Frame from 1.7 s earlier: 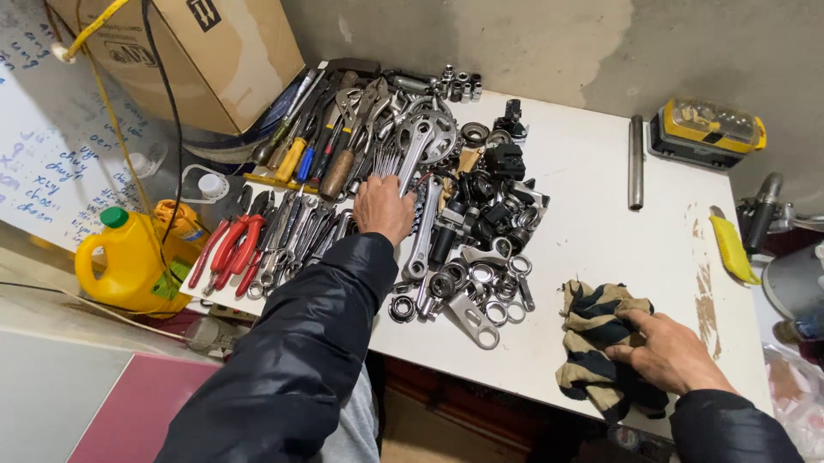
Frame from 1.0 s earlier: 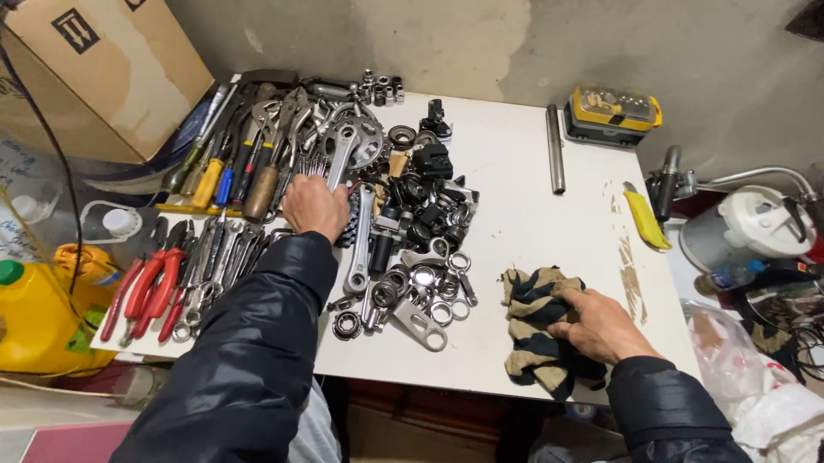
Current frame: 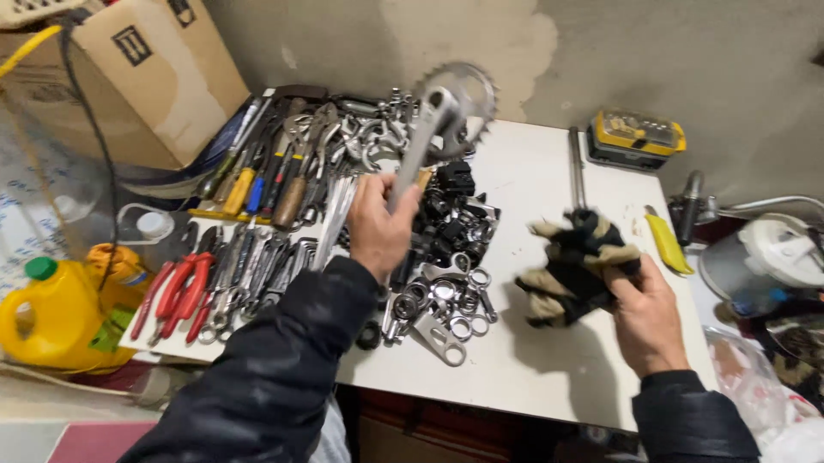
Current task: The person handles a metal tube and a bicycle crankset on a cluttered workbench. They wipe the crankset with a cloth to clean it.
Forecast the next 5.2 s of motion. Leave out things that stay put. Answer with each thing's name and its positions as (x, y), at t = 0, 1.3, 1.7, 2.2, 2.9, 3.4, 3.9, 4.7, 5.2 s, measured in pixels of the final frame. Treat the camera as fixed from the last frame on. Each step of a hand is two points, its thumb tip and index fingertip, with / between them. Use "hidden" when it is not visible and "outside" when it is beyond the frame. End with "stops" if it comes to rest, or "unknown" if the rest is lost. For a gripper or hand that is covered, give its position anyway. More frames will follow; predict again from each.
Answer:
silver bicycle crankset: (434, 118) (514, 273) (519, 280) (517, 282) (514, 284) (521, 283) (511, 283) (506, 281) (515, 288)
black and tan striped cloth: (575, 268) (550, 287) (557, 287) (553, 289) (546, 287) (555, 284) (544, 294) (535, 300) (551, 300)
left hand: (416, 189)/(403, 192) (504, 284)/(511, 326) (511, 294)/(518, 333) (507, 292)/(516, 335) (503, 294)/(515, 335) (510, 296)/(520, 340) (504, 294)/(513, 336) (498, 295)/(505, 339) (506, 299)/(516, 341)
right hand: (608, 268)/(605, 252) (558, 315)/(566, 273) (567, 299)/(561, 268) (561, 297)/(568, 260) (551, 305)/(551, 289) (561, 290)/(563, 273) (547, 305)/(546, 283) (543, 313)/(547, 302) (557, 303)/(556, 282)

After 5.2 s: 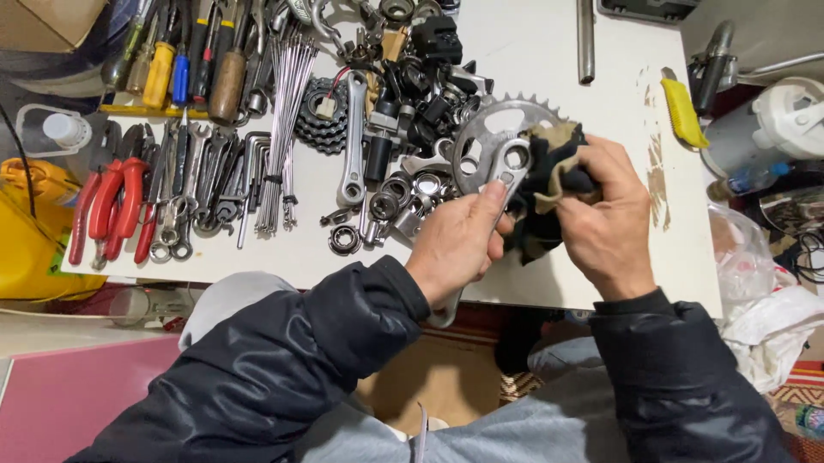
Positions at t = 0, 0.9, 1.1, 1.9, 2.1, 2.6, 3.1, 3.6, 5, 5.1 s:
silver bicycle crankset: (509, 167) (517, 166) (520, 164) (551, 203) (542, 190) (541, 191) (538, 183) (539, 189) (529, 185) (531, 185)
black and tan striped cloth: (551, 180) (567, 174) (588, 170) (612, 167) (627, 173) (595, 165) (621, 165) (621, 179) (597, 185) (601, 179)
left hand: (497, 183)/(507, 231) (503, 183)/(516, 231) (504, 185)/(516, 233) (530, 215)/(517, 259) (524, 204)/(517, 252) (523, 205)/(511, 248) (519, 197)/(515, 248) (519, 204)/(510, 252) stops
right hand: (558, 184)/(559, 158) (574, 171)/(580, 153) (602, 141)/(620, 125) (609, 139)/(620, 135) (615, 145)/(621, 134) (601, 153)/(605, 160) (612, 180)/(621, 162) (618, 172)/(632, 119) (590, 180)/(600, 152) (590, 179)/(598, 149)

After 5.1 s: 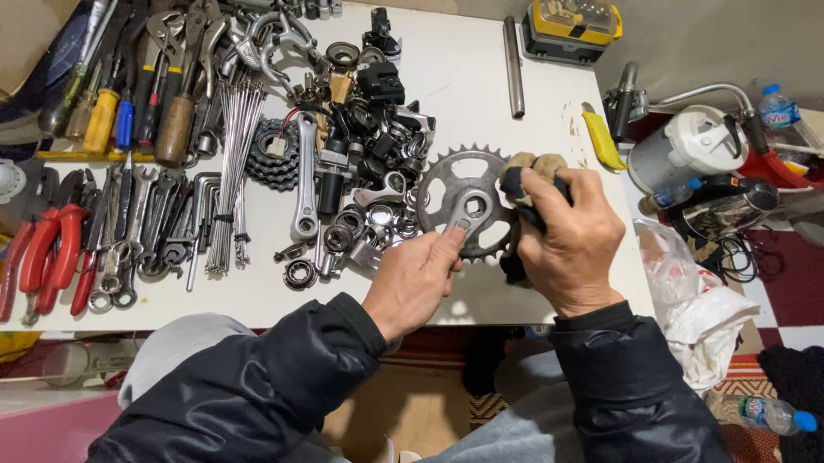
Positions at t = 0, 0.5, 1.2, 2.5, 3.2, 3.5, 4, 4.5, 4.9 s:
black and tan striped cloth: (528, 202) (529, 199) (507, 206) (509, 219) (510, 230) (509, 209) (506, 217) (509, 221) (518, 208)
left hand: (457, 228)/(458, 271) (460, 233)/(459, 277) (461, 237)/(462, 280) (445, 226)/(448, 274) (448, 223)/(450, 270) (460, 239)/(460, 277) (453, 236)/(450, 278) (444, 225)/(439, 275) (458, 236)/(453, 281)
right hand: (520, 203)/(521, 176) (525, 198)/(523, 178) (509, 222)/(503, 198) (493, 215)/(499, 192) (493, 225)/(495, 200) (506, 190)/(499, 172) (506, 201)/(502, 185) (512, 226)/(500, 202) (518, 182)/(531, 166)

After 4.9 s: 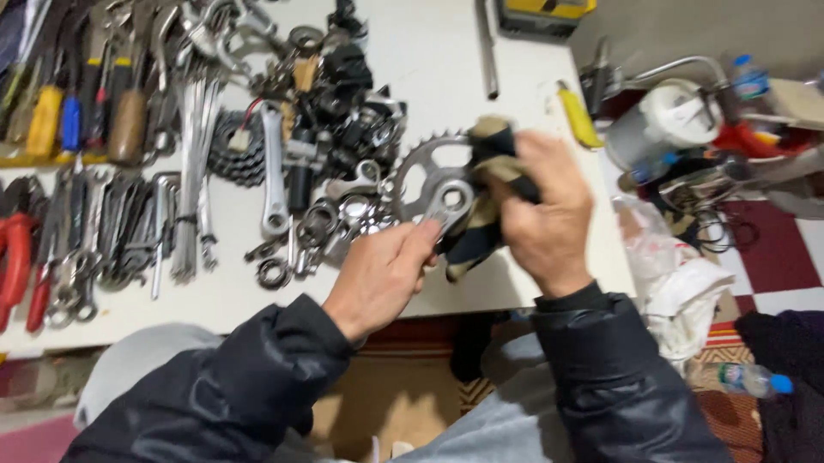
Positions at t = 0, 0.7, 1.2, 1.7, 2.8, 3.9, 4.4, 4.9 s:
silver bicycle crankset: (447, 205) (436, 211) (438, 217) (445, 222) (451, 222) (429, 217) (449, 228) (444, 241)
black and tan striped cloth: (492, 190) (527, 192) (484, 193) (512, 217) (495, 215) (522, 188) (501, 190) (521, 196)
left hand: (432, 222)/(430, 269) (427, 227)/(427, 274) (427, 234)/(420, 272) (431, 244)/(400, 271) (433, 244)/(408, 276) (414, 236)/(387, 276) (431, 247)/(410, 284) (432, 256)/(395, 286)
right hand: (490, 163)/(502, 145) (563, 136)/(560, 136) (469, 167)/(485, 166) (485, 190)/(496, 176) (492, 152)/(502, 162) (562, 146)/(525, 131) (489, 161)/(496, 144) (507, 171)/(516, 150)

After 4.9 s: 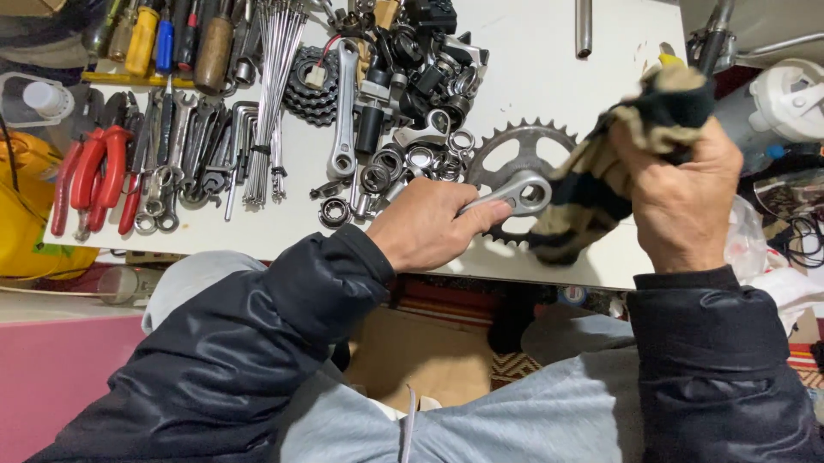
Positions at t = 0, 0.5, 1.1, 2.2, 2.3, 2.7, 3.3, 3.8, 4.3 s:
silver bicycle crankset: (521, 195) (529, 226) (535, 228) (542, 225) (541, 227) (544, 221) (543, 210) (531, 208) (530, 206)
black and tan striped cloth: (621, 154) (567, 190) (581, 204) (586, 189) (596, 207) (592, 193) (607, 181) (596, 197) (596, 187)
left hand: (507, 209)/(461, 237) (511, 231)/(467, 248) (516, 231)/(467, 250) (522, 232)/(475, 250) (520, 231)/(471, 249) (524, 228)/(473, 249) (524, 219)/(472, 243) (511, 217)/(460, 244) (513, 207)/(482, 242)
right hand: (609, 124)/(625, 101) (533, 194)/(559, 156) (554, 206)/(565, 164) (553, 191)/(571, 174) (577, 217)/(572, 168) (567, 188)/(583, 172) (579, 186)/(595, 148) (575, 206)/(584, 153) (564, 178)/(589, 148)

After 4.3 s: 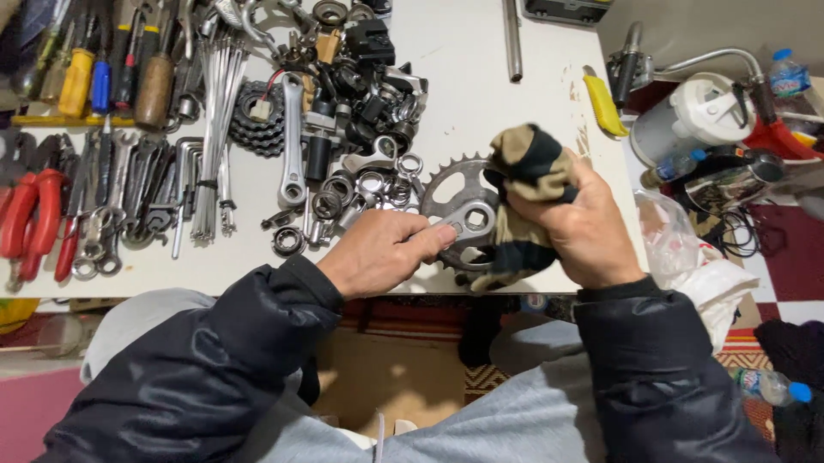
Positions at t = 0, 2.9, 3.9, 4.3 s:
silver bicycle crankset: (469, 221) (492, 150) (412, 150) (407, 183)
black and tan striped cloth: (525, 199) (560, 175) (560, 186) (508, 233)
left hand: (452, 223)/(429, 259) outside (396, 124)/(408, 117) (395, 141)/(411, 149)
right hand: (496, 194)/(515, 165) (560, 140)/(581, 117) (558, 152)/(591, 123) (472, 269)/(471, 237)

